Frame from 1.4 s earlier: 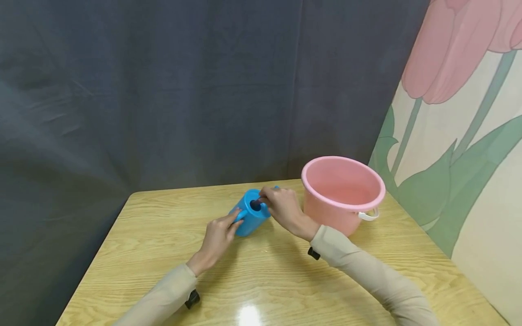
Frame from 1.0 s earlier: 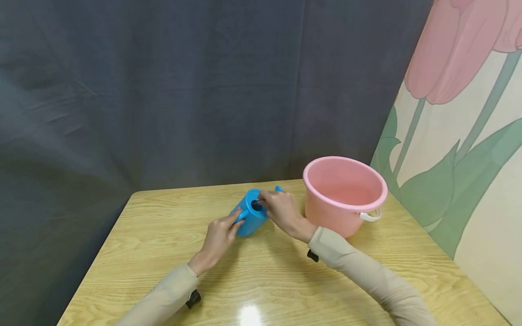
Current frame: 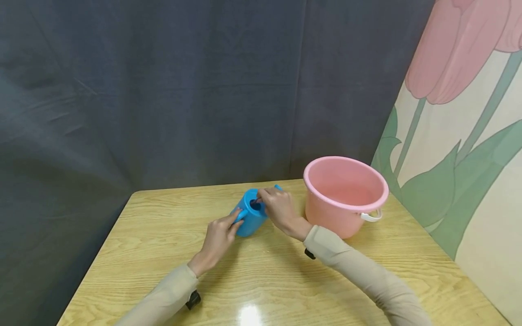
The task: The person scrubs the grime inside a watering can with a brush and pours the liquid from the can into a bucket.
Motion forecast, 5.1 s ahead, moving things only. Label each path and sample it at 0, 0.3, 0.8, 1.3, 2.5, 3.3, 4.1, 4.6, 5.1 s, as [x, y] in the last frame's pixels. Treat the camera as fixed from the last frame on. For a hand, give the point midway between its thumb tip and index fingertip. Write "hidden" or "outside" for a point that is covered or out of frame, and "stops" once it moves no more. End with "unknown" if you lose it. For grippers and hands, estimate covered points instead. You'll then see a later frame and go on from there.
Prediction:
right hand: [267, 198] [273, 194] [269, 197] [264, 200] [264, 197] [266, 192] [268, 188] stops

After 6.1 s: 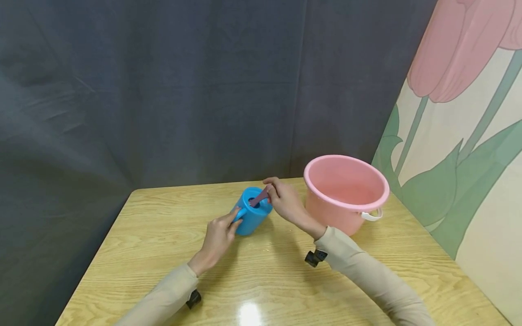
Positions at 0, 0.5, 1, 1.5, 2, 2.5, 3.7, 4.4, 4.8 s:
right hand: [271, 185] [266, 194] [273, 186] [270, 197] [274, 194] [272, 199] [272, 196] [274, 194] [268, 199]

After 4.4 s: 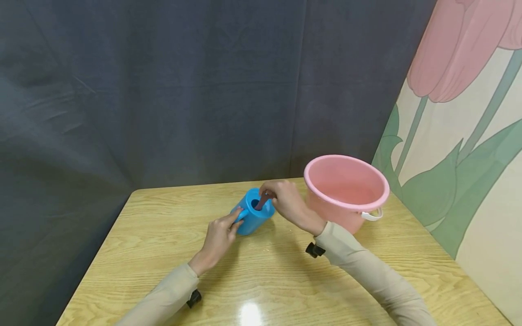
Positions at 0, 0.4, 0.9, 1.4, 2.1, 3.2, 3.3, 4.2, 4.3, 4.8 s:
right hand: [274, 194] [269, 199] [271, 197] [267, 201] [275, 200] [264, 204] [264, 205] [263, 202] [263, 201] [266, 198]

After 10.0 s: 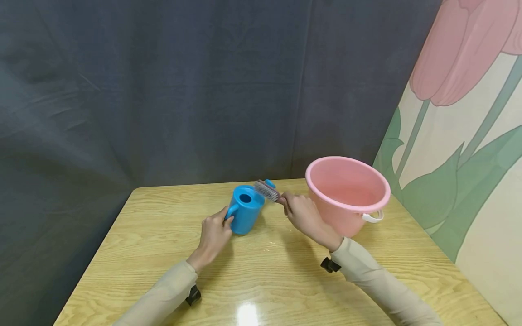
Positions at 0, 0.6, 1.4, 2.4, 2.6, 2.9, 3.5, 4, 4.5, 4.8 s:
purple scrub brush: [278, 197] [277, 206] [280, 206] [284, 218] [284, 220] [285, 224] [288, 227] stops
left hand: [239, 214] [240, 213] [239, 213] [229, 208] [229, 208] [231, 205] stops
right hand: [287, 203] [287, 209] [290, 213] [292, 224] [291, 226] [292, 229] [296, 233] stops

